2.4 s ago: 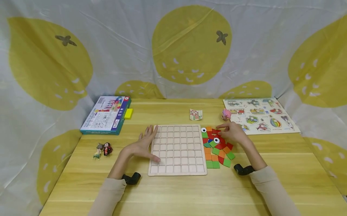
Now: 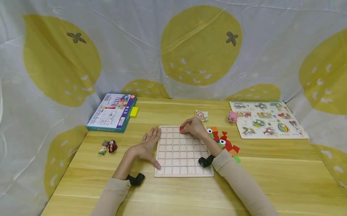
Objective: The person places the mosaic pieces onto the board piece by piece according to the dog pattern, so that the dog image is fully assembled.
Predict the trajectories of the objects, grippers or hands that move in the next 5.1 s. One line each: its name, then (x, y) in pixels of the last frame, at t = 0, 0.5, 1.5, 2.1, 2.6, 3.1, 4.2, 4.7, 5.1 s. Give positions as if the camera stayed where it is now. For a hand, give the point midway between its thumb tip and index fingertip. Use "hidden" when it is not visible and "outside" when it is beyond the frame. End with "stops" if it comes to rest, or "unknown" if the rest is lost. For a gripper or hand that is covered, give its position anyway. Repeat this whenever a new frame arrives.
orange square tile: (214, 129) (214, 129) (215, 129) (219, 131) (223, 134) (223, 134) (186, 130) (176, 129) (176, 130)
right hand: (177, 130) (177, 130) (210, 128) (217, 132) (221, 134) (221, 136) (184, 132) (173, 130) (174, 129)

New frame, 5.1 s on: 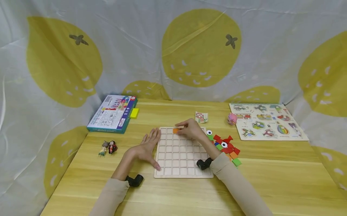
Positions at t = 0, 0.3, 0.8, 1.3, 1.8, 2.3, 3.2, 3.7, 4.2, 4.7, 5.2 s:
red quarter-circle tile: (217, 137) (217, 137) (217, 137) (221, 137) (222, 135) (219, 136) (176, 130) (170, 130) stops
right hand: (174, 130) (202, 131) (212, 136) (220, 138) (220, 138) (217, 137) (175, 131) (166, 131) (172, 128) (222, 135) (228, 140)

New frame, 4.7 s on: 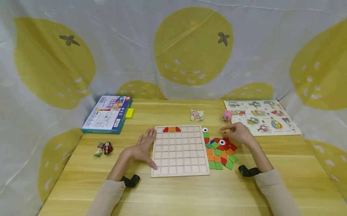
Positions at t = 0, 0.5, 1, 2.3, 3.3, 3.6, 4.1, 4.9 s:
red quarter-circle tile: (226, 139) (226, 137) (224, 136) (160, 135) stops
green square tile: (206, 135) (206, 135) (206, 135) (206, 135) (206, 135) (206, 135) (207, 134) (197, 134)
right hand: (217, 133) (223, 137) (223, 138) (157, 136) (164, 133) (197, 133) (206, 134) (193, 136)

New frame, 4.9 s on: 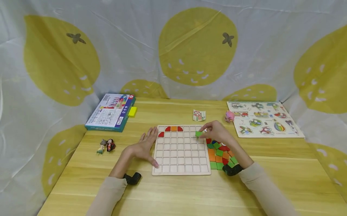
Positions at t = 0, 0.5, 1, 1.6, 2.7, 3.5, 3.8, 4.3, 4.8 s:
green square tile: (199, 134) (162, 141) stops
red quarter-circle tile: (209, 141) (209, 141) (209, 141) hidden (211, 139) (210, 137) (187, 135) (160, 146) (159, 147)
right hand: (195, 136) (159, 142) (158, 141) (179, 137) (208, 138) (205, 137) (183, 137) (155, 148) (154, 148)

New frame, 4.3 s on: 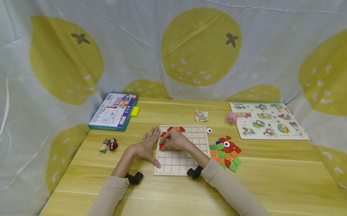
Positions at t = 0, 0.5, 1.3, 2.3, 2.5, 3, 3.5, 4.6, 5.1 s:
round white eye tile: (209, 130) (209, 130) (209, 130) (210, 131) (211, 130) (177, 134) (170, 134) stops
right hand: (157, 148) (157, 148) (156, 146) (207, 131) (207, 131) (175, 135) (166, 135) (224, 136) (223, 137)

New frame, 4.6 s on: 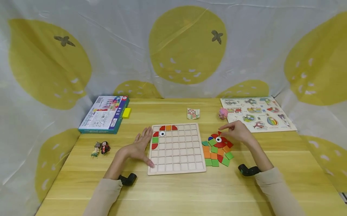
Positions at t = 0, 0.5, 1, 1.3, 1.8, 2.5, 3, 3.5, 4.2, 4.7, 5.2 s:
red triangle tile: (220, 133) (217, 131) (211, 128) (185, 130) (169, 133) stops
red quarter-circle tile: (214, 136) (214, 136) (214, 136) (214, 136) (214, 136) (214, 136) (214, 136) (211, 132) (188, 132) (162, 139) (161, 140)
right hand: (215, 132) (214, 133) (207, 130) (182, 131) (165, 135) (168, 133) (210, 134) (208, 134) (185, 134) (159, 141) (158, 141)

